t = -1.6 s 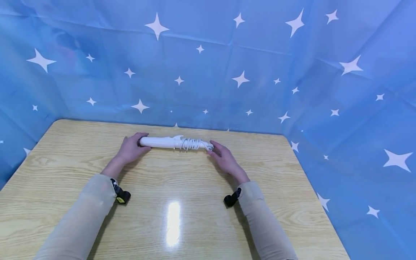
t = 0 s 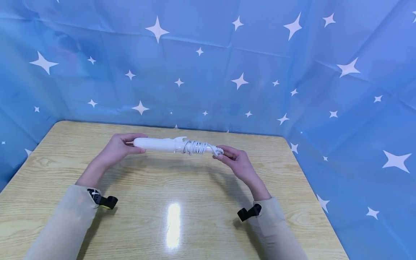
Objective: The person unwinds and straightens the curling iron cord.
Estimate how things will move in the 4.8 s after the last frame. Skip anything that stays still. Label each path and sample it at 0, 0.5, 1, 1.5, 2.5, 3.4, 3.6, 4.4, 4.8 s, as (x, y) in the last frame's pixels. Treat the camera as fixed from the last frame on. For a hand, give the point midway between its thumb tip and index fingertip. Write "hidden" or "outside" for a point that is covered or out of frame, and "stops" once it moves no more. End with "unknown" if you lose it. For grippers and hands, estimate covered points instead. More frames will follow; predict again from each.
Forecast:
right hand: (222, 151) (228, 150) (227, 152) (227, 150) (228, 148) (227, 155) (227, 153) (225, 140) (221, 144)

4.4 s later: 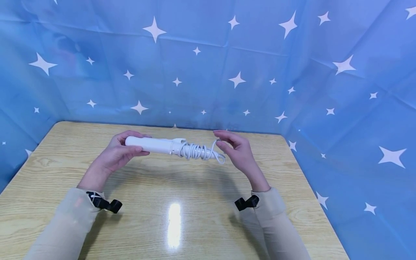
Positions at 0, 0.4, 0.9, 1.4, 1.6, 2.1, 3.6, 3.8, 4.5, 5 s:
white curling iron with cord: (171, 147) (168, 146) (161, 143) (156, 140) (157, 141) (159, 141) (154, 140) stops
left hand: (147, 143) (144, 143) (137, 142) (130, 141) (130, 142) (132, 142) (126, 141) stops
right hand: (222, 138) (219, 142) (231, 147) (243, 149) (242, 150) (226, 150) (247, 156) (243, 157) (226, 150) (221, 140)

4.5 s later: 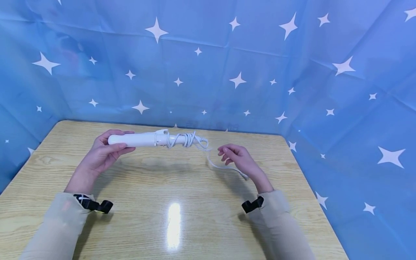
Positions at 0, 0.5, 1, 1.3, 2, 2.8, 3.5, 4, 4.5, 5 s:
right hand: (226, 149) (221, 140) (215, 149) (219, 156) (237, 153) (235, 146) (217, 141) (219, 153) (227, 152) (237, 146)

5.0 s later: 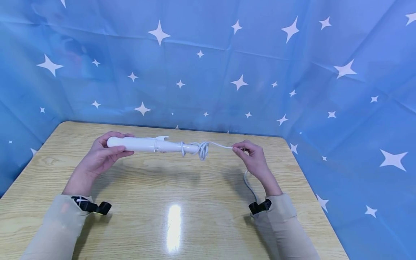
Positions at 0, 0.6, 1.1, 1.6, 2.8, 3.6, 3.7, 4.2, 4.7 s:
right hand: (239, 148) (245, 150) (240, 144) (226, 141) (221, 151) (226, 154) (227, 155) (229, 163) (233, 163)

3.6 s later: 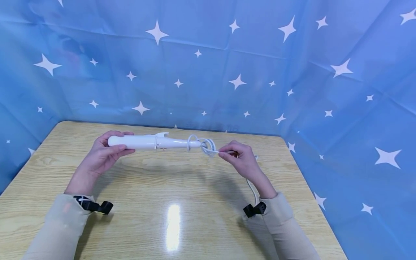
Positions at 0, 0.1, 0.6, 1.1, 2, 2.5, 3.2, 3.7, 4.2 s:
white curling iron with cord: (156, 142) (156, 142) (157, 142) (155, 143) (151, 142) (150, 138) (145, 141) (144, 140) (148, 143)
left hand: (129, 141) (128, 141) (129, 141) (127, 141) (122, 140) (121, 139) (116, 140) stops
right hand: (224, 153) (225, 154) (227, 161) (231, 162) (242, 158) (230, 162) (235, 151) (242, 150) (226, 152)

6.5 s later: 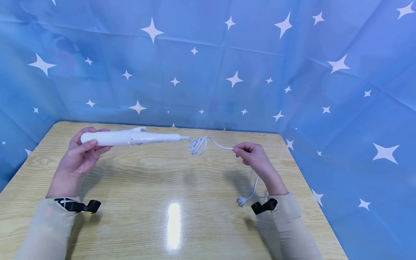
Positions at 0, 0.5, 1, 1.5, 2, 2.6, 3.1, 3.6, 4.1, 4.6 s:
white curling iron with cord: (131, 137) (122, 137) (125, 137) (127, 137) (125, 136) (120, 136) (118, 137) (120, 137) (123, 137) (123, 139)
left hand: (100, 137) (91, 138) unknown
right hand: (239, 150) (247, 150) (235, 153) (212, 147) (211, 158) (233, 152) (240, 151) (232, 151) (209, 144) (212, 150)

